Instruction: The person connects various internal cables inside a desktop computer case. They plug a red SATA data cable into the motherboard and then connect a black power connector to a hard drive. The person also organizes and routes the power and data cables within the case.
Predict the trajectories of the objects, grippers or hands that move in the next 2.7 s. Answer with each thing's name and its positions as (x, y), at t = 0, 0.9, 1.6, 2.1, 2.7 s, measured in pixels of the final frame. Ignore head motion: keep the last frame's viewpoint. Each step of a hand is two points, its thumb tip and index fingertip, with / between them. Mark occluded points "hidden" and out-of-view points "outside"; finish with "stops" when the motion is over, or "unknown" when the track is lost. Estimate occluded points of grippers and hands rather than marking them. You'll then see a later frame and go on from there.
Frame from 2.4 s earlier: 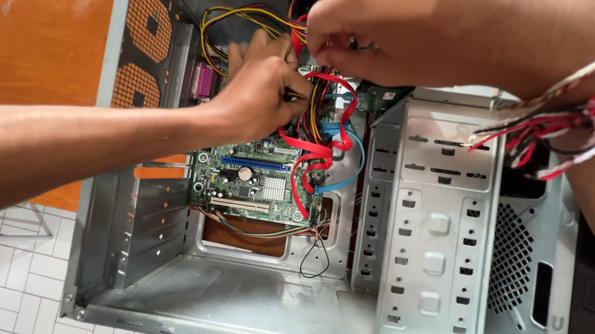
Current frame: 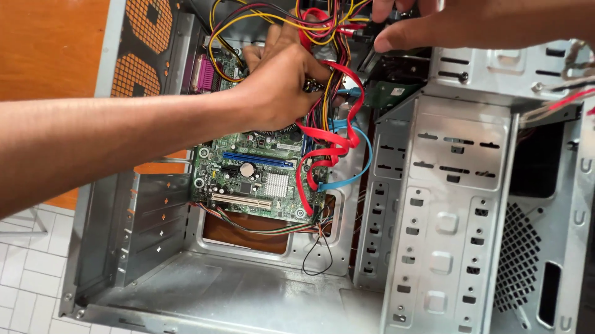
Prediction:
yellow and black CPU power cable: (221, 19) (221, 19) (221, 19) (221, 8) (257, 21)
left hand: (340, 103)/(331, 101) (324, 106)/(333, 94) (295, 96)/(309, 81) (253, 107)/(236, 90) (290, 126)/(267, 90)

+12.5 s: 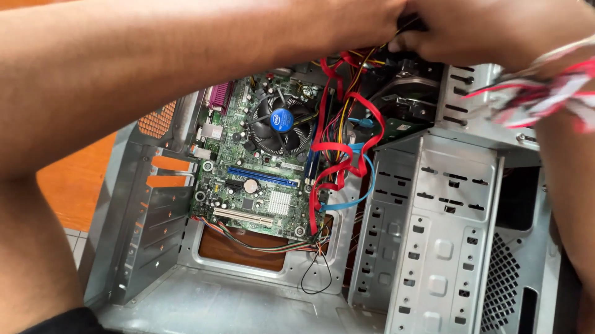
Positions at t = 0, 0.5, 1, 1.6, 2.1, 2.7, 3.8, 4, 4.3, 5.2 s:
multicolored power cable bundle: (370, 56) (367, 52) (374, 39) (374, 19) (374, 15) (367, 15) (349, 20) (352, 20) (356, 13) (355, 10)
yellow and black CPU power cable: hidden hidden hidden hidden (311, 42) (341, 32) hidden hidden hidden hidden
red SATA data cable: (339, 148) (339, 148) (325, 150) (333, 141) (337, 142) (344, 139) stops
right hand: (405, 43)/(412, 26) (403, 26)/(421, 55) (348, 150)/(336, 134) (349, 139)/(344, 128) (356, 148)/(341, 131) (403, 1)/(393, 5) outside outside (409, 14)/(421, 27) (413, 15)/outside

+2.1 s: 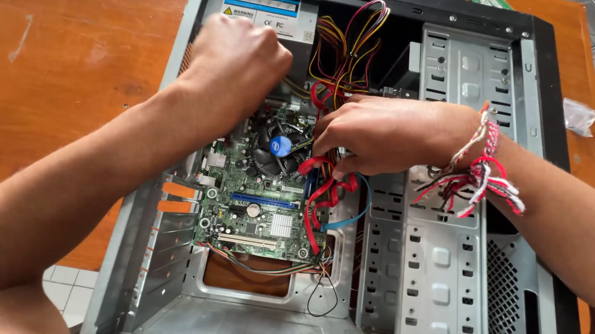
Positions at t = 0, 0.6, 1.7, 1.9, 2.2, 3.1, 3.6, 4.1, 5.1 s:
multicolored power cable bundle: (346, 63) (340, 63) (328, 65) (330, 65) (333, 60) (332, 57) (339, 64) (338, 65) (338, 57)
yellow and black CPU power cable: (294, 87) (319, 77) hidden hidden hidden hidden hidden hidden hidden
left hand: (255, 78)/(254, 79) (278, 77)/(274, 96) (286, 124)/(296, 110) (287, 124)/(307, 99) (293, 123)/(304, 102) (279, 102)/(280, 108) (278, 102)/(272, 98) (270, 98)/(276, 98) (292, 88)/(290, 84)
right hand: (341, 176)/(326, 162) (363, 55)/(355, 58) (353, 37)/(368, 46) (370, 39)/(368, 40) (375, 61)/(388, 70) (379, 61)/(360, 44) (382, 63)/(376, 57) (370, 72)/(361, 73) (375, 61)/(358, 68)

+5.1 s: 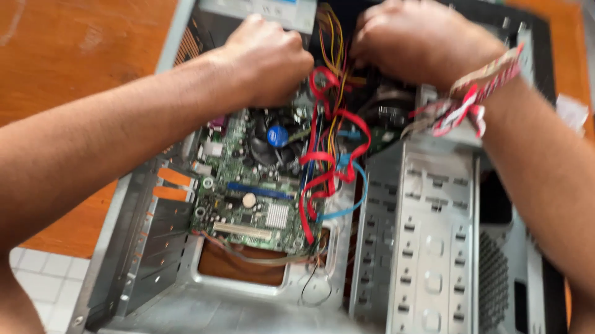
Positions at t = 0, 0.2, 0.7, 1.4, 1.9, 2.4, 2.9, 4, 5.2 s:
left hand: (290, 80)/(289, 76) (293, 79)/(280, 76) (293, 77)/(282, 77) (295, 82)/(290, 73) (295, 82)/(291, 73) (298, 79)/(293, 72) (299, 81)/(293, 71) (291, 84)/(287, 73) (287, 60)/(285, 50)
right hand: (374, 55)/(356, 62) (372, 64)/(358, 62) (366, 68)/(366, 63) (366, 63)/(370, 62) (370, 63)/(372, 65) stops

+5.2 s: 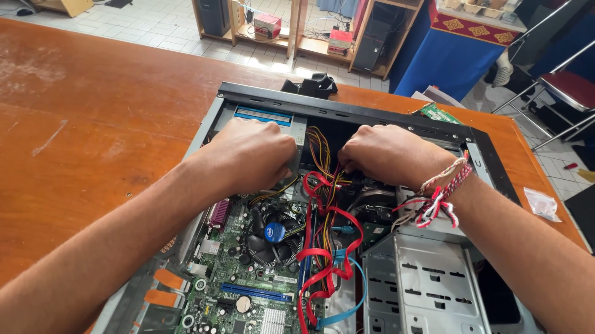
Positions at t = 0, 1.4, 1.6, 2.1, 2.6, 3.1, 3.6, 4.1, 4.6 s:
yellow and black CPU power cable: (275, 192) (287, 188) stops
red SATA data cable: (322, 255) (342, 272) (342, 273) (337, 257) (329, 286) (328, 260) (324, 289) (307, 305) (330, 213)
left hand: (281, 168)/(280, 160) (348, 269)/(345, 240) (337, 272)/(345, 246) (320, 220)/(316, 217) (368, 270)/(359, 251) (329, 232)/(338, 238) (332, 266)/(319, 265) (333, 281)/(324, 276) (348, 302)/(335, 297)

